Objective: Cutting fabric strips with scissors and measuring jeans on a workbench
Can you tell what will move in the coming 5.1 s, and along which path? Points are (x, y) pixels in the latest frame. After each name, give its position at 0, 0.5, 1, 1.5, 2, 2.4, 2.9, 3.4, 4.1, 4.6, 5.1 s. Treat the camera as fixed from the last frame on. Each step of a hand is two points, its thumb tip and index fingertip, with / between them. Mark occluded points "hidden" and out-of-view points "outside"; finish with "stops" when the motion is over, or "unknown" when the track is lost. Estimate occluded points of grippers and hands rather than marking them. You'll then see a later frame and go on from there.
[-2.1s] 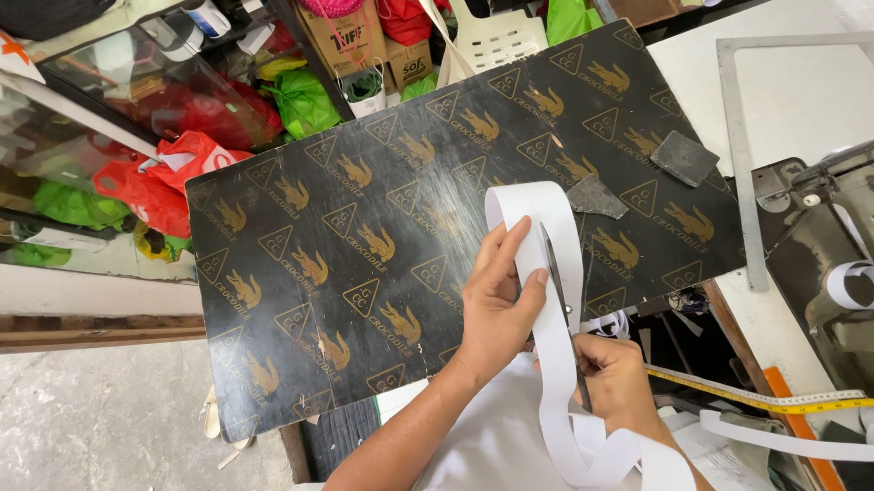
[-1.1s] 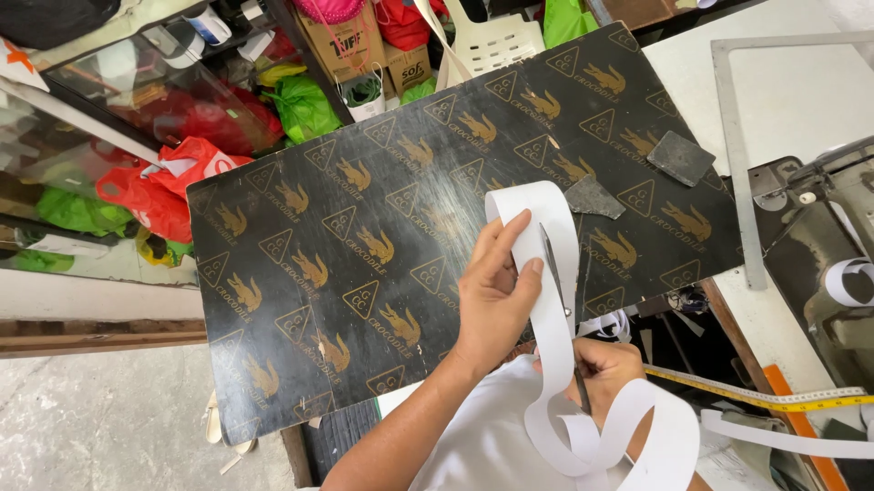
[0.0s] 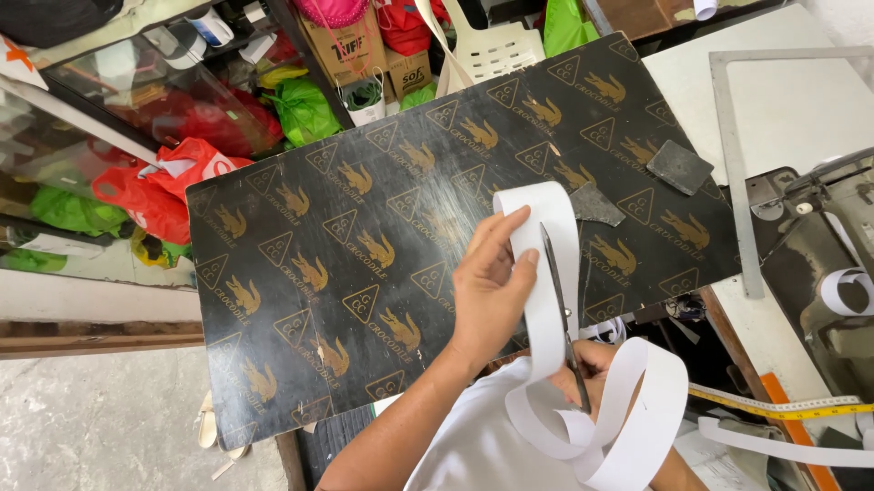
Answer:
metal tailor scissors: (565, 314) (567, 312) (560, 316) (567, 308) (567, 310) (563, 312) (564, 307) (562, 309) (568, 308) (546, 275) (550, 319)
long white fabric strip: (546, 296) (552, 299) (539, 296) (552, 296) (551, 295) (546, 295) (548, 293) (546, 294) (556, 302) (516, 300) (533, 318)
left hand: (529, 256)/(527, 216) (536, 274)/(529, 224) (526, 249)/(523, 220) (539, 269)/(527, 215) (537, 270)/(528, 217) (530, 257)/(521, 212) (533, 265)/(523, 216) (531, 259)/(521, 215) (538, 270)/(520, 222) (503, 257)/(491, 225) (515, 288)/(497, 237)
right hand: (548, 367)/(552, 374) (539, 365)/(540, 362) (546, 366)/(562, 383) (539, 362)/(542, 353) (554, 366)/(542, 357) (544, 360)/(554, 374) (536, 357)/(541, 356) (540, 364)/(533, 359) (548, 357)/(554, 349) (545, 369)/(544, 357) (531, 379)/(526, 366)

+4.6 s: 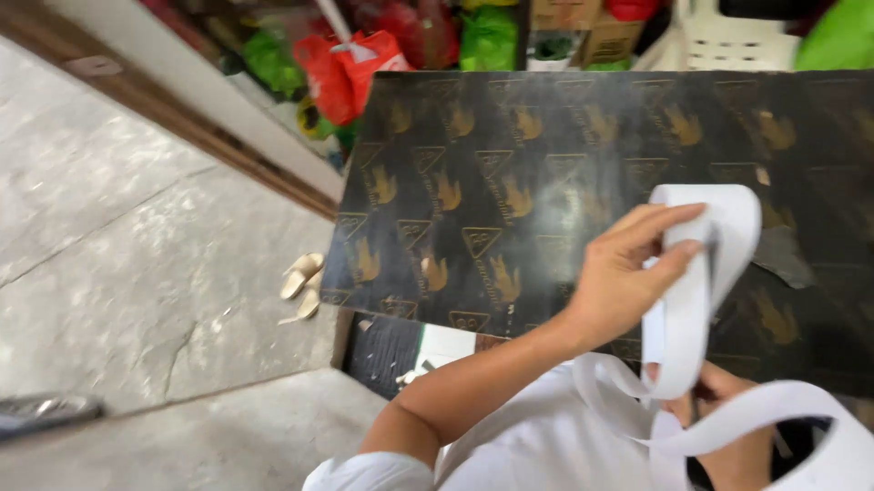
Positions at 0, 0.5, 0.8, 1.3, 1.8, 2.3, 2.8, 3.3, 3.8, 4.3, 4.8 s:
metal tailor scissors: (707, 293) (706, 335) (715, 342) (706, 344) (713, 336) (703, 331) (714, 327) (707, 327) (711, 324) (715, 322) (712, 329)
long white fabric strip: (686, 296) (684, 321) (687, 325) (683, 319) (689, 320) (680, 311) (693, 314) (687, 307) (688, 307) (694, 309) (687, 311)
left hand: (696, 247)/(702, 210) (692, 284)/(703, 224) (700, 288)/(716, 229) (696, 271)/(708, 226) (703, 285)/(716, 221) (703, 257)/(718, 218) (705, 280)/(723, 218) (701, 262)/(717, 207) (701, 268)/(722, 211) (710, 269)/(729, 207) (714, 261)/(727, 215)
right hand: (656, 380)/(658, 370) (643, 380)/(643, 366) (647, 383)/(651, 371) (660, 394)/(668, 418) (644, 377)/(649, 365) (662, 396)/(664, 409) (646, 369)/(664, 396) (644, 369)/(641, 370) (642, 364)/(670, 400) (649, 371)/(666, 388) (646, 369)/(693, 412)

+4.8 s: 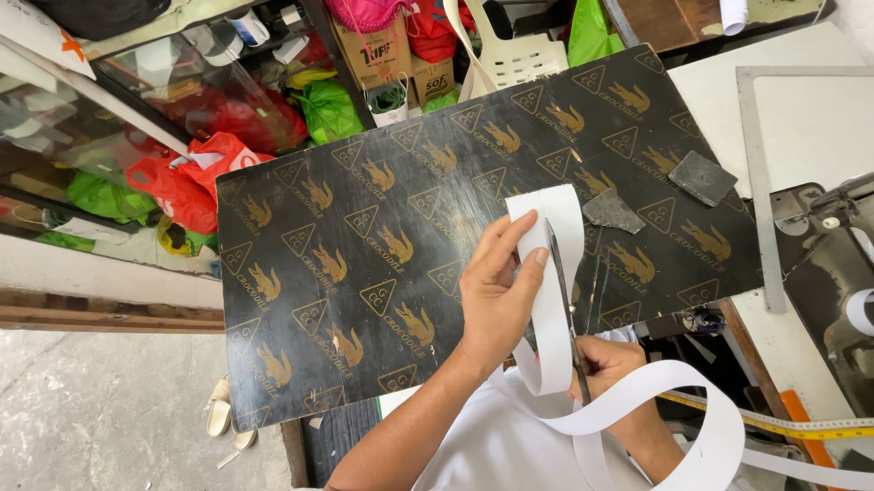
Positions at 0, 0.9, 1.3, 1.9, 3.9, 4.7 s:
metal tailor scissors: (569, 310) (571, 296) (565, 297) (604, 272) (575, 236) (575, 236)
long white fabric strip: (550, 300) (560, 309) (549, 307) (492, 270) outside outside
irregular gray stone weight: (612, 211) (612, 211) (612, 211) (612, 211) hidden (629, 220)
left hand: (541, 256)/(532, 216) (548, 275)/(539, 225) (547, 260)/(524, 206) (463, 213)/(471, 210) outside/(867, 122) (507, 314)/(498, 302)
right hand: (544, 363)/(593, 384) (543, 354)/(585, 375) (550, 356)/(568, 375) (576, 300)/(597, 322) unknown

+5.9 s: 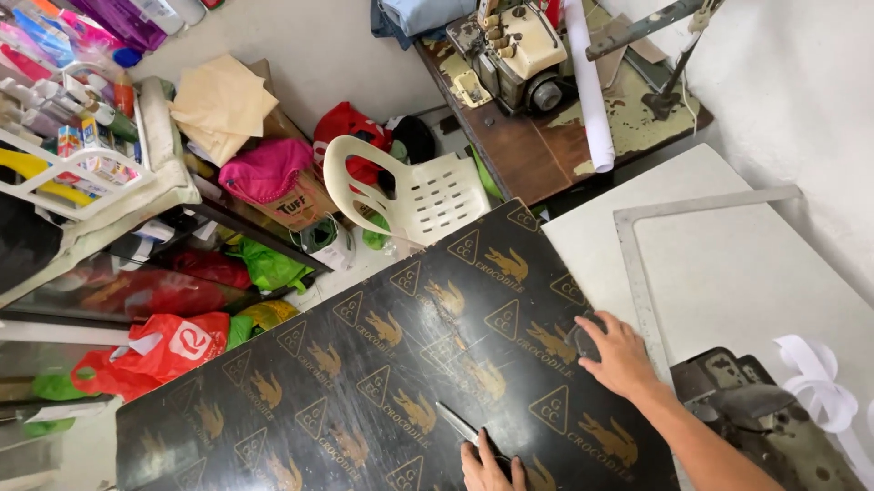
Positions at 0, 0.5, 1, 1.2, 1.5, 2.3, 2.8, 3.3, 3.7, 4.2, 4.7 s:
metal tailor scissors: (475, 439) (576, 291) (606, 270) stops
irregular gray stone weight: (589, 337) (654, 288) (653, 298) stops
square dark stone tile: (584, 342) (648, 296) stops
black crocodile-print board: (410, 416) (410, 416) (410, 405) (407, 401) (417, 401) (407, 409) (420, 406) (420, 406) (378, 420) (348, 444) (329, 470)
left hand: (516, 453)/(481, 433) (596, 328)/(581, 296) (515, 312)/(508, 292) (422, 390)/(411, 363) outside/(345, 461) outside unknown
right hand: (583, 359)/(580, 318) (627, 329)/(661, 296) outside outside outside outside outside outside outside outside outside

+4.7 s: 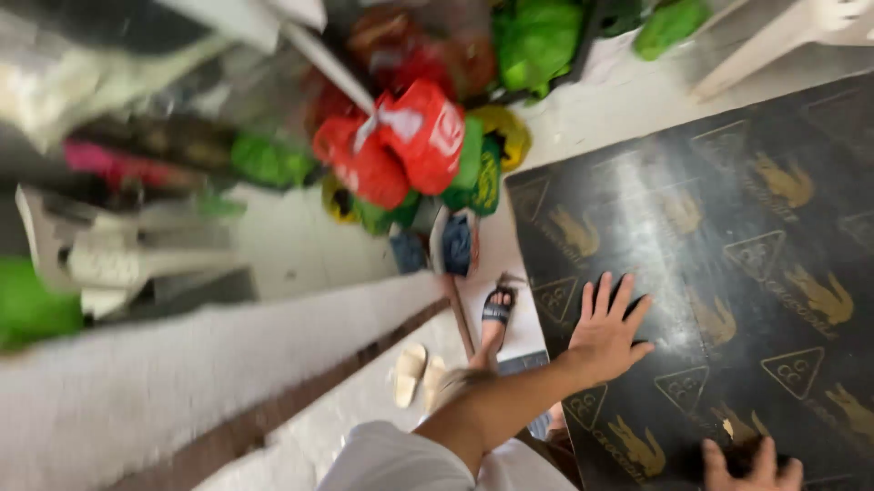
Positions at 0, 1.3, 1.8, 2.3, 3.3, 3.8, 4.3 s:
black crocodile-print board: (765, 300) outside outside stops
left hand: (653, 345)/(650, 295) (748, 149)/(760, 112) (842, 40)/(846, 32) outside outside unknown

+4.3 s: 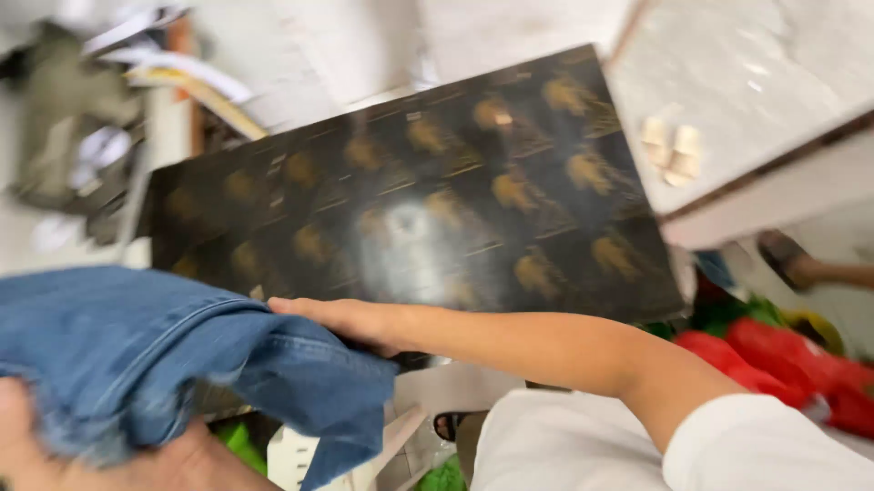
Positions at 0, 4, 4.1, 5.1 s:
blue denim jeans: (191, 355) (315, 203) (296, 214) (204, 211)
yellow measuring tape: (198, 93) (198, 93) (198, 93) (98, 125)
left hand: (207, 358)/(206, 387) (287, 129)/(284, 156) (263, 135)/(260, 160) (176, 128)/(174, 144)
right hand: (276, 298)/(270, 334) outside outside (88, 116)/(95, 114)

